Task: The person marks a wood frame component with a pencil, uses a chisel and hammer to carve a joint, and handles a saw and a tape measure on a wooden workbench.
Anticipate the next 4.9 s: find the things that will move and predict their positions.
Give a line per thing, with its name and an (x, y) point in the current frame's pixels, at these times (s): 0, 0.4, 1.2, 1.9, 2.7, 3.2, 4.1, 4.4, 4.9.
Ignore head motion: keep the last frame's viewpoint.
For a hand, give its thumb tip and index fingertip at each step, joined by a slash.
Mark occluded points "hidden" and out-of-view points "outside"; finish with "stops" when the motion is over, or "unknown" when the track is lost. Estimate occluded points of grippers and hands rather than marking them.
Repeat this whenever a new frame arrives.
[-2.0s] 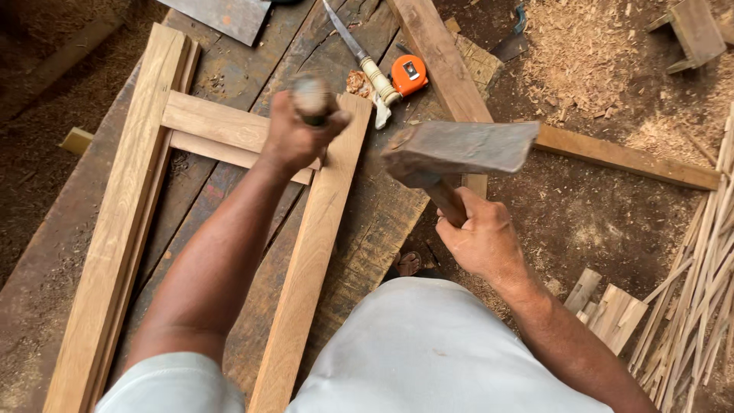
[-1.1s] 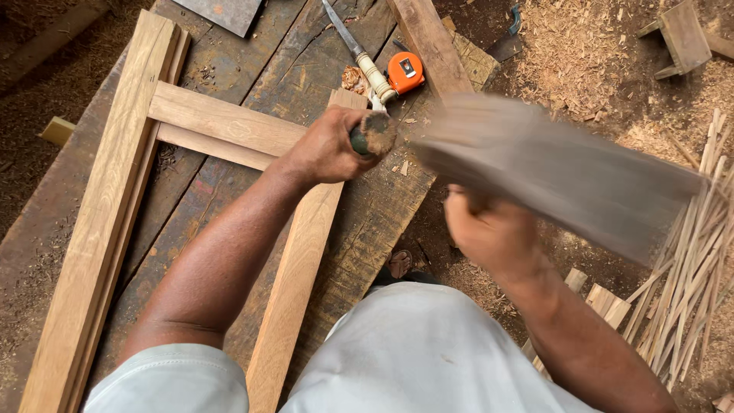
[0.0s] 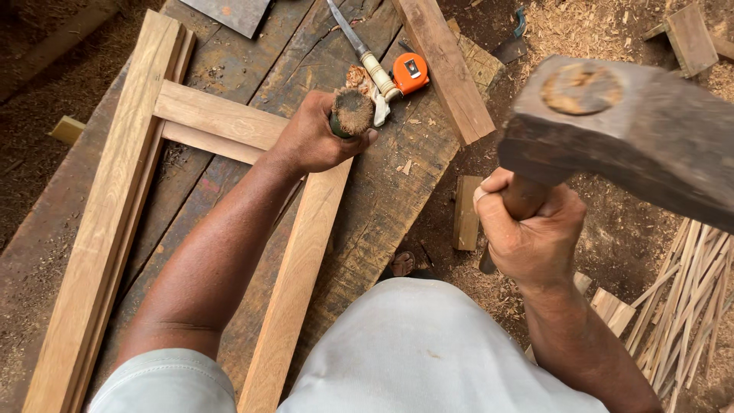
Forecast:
green-handled chisel: (347, 118) (336, 129) (313, 39) (346, 91) (345, 99) (275, 81) (279, 79) (310, 97) (343, 114)
adze-shaped hammer with wooden handle: (579, 149) (418, 136) (492, 167) (491, 138) (502, 31) (469, 75) (494, 40) (495, 49) (513, 59)
left hand: (375, 136)/(359, 134) (369, 135)/(362, 121) (365, 51)/(342, 57) (378, 104)/(361, 106) (367, 117)/(367, 104) (322, 78)/(308, 74) (296, 65)/(287, 71) (330, 73)/(327, 78) (371, 93)/(352, 86)
right hand: (486, 189)/(484, 191) (440, 173)/(437, 167) (482, 221)/(485, 214) (492, 189)/(494, 184) (467, 98)/(468, 105) (460, 138)/(464, 139) (492, 91)/(493, 90) (490, 102)/(492, 101) (474, 100)/(477, 94)

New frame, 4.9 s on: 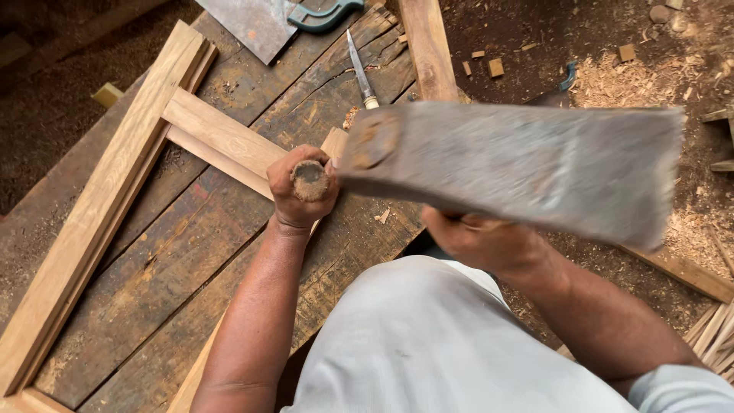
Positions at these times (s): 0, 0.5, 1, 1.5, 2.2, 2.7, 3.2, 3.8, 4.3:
green-handled chisel: (309, 180) (279, 173) (252, 165) (259, 140) (290, 188) (283, 182) (277, 177) (234, 147) (253, 148)
adze-shaped hammer with wooden handle: (476, 172) (376, 189) (405, 133) (479, 117) (457, 157) (323, 192) (362, 165) (472, 160) (456, 169)
left hand: (341, 164)/(323, 156) (328, 161)/(309, 141) (271, 144)/(266, 146) (291, 116)/(282, 123) (315, 157)/(290, 162) (314, 169)/(302, 166) (309, 155)/(295, 153) (262, 122)/(254, 129) (278, 127)/(271, 134)
right hand: (432, 199)/(435, 195) (401, 187)/(402, 183) (416, 170)/(426, 195) (442, 151)/(442, 155) (431, 178)/(428, 153) (378, 189)/(377, 183) (401, 204)/(387, 190) (460, 207)/(462, 198) (450, 215)/(452, 211)

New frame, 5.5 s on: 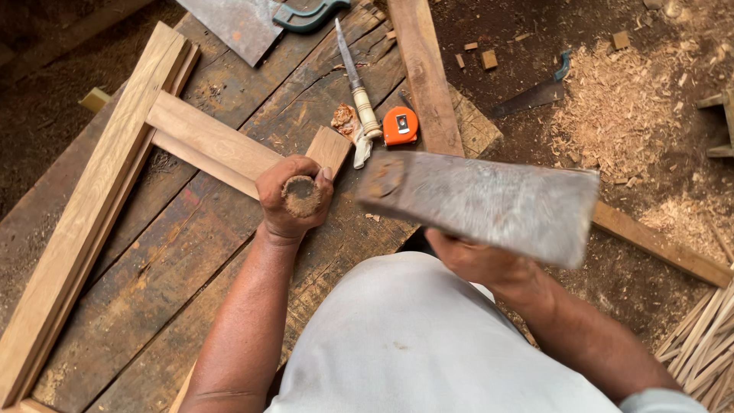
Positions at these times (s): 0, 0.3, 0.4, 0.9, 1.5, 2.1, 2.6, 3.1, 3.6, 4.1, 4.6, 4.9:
green-handled chisel: (302, 193) (275, 186) (267, 185) (223, 174) (248, 166) (252, 168) (255, 175) (245, 176) (259, 170) (252, 147) (279, 164) (291, 171)
adze-shaped hammer with wooden handle: (464, 206) (347, 181) (367, 222) (378, 127) (407, 129) (401, 134) (418, 137) (415, 141) (409, 144) (424, 149) (425, 158) (411, 180)
left hand: (327, 166)/(316, 172) (282, 190)/(290, 152) (307, 175)/(302, 157) (246, 154)/(236, 158) (274, 144)/(265, 152) (276, 147)/(268, 155) (279, 158)/(272, 161) (272, 156)/(265, 160) (285, 149)/(266, 153) (289, 130)/(278, 139) (309, 148)/(298, 156) (327, 162)/(312, 160)
right hand: (438, 222)/(442, 224) (381, 197)/(393, 189) (375, 209)/(388, 193) (395, 192)/(399, 192) (407, 194)/(409, 184) (404, 202)/(407, 198) (409, 204)/(410, 200) (409, 208)/(411, 206) (405, 213)/(409, 207) (414, 213)/(419, 212) (415, 218)/(420, 216) (416, 199)/(420, 212)

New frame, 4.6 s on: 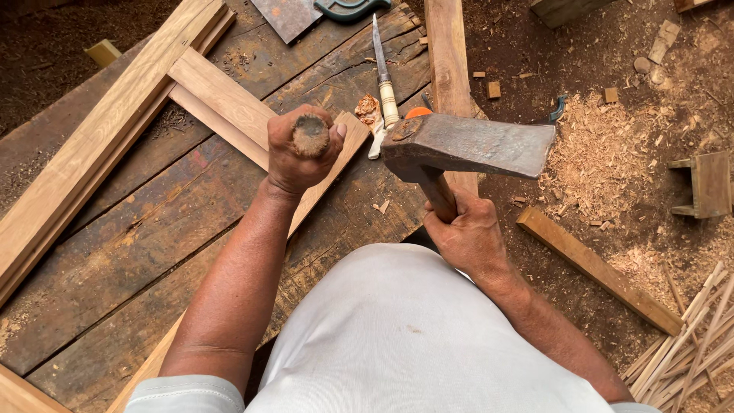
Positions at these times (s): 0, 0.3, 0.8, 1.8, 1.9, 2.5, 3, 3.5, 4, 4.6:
green-handled chisel: (311, 135) (321, 143) (318, 138) (311, 128) (310, 127) (339, 155) (293, 148) (245, 140) (320, 154) (356, 159)
adze-shaped hammer with wooden handle: (447, 155) (432, 173) (365, 161) (458, 138) (457, 140) (443, 171) (350, 159) (393, 150) (457, 183) (499, 162)
left hand: (342, 125)/(330, 130) (357, 141)/(343, 137) (345, 149)/(339, 144) (345, 118)/(330, 125) (345, 119)/(330, 125) (367, 149)/(356, 145) (336, 145)/(327, 135) (253, 127)/(244, 124) (358, 151)/(339, 154) (400, 171)/(379, 168)
right hand: (429, 211)/(433, 210) (434, 192)/(437, 204) (417, 178)/(418, 181) (433, 185)/(433, 187) (433, 186)/(433, 190) (432, 186)/(431, 194) (408, 178)/(409, 181) (411, 198)/(408, 188) (449, 214)/(445, 200) (458, 198)/(459, 192)

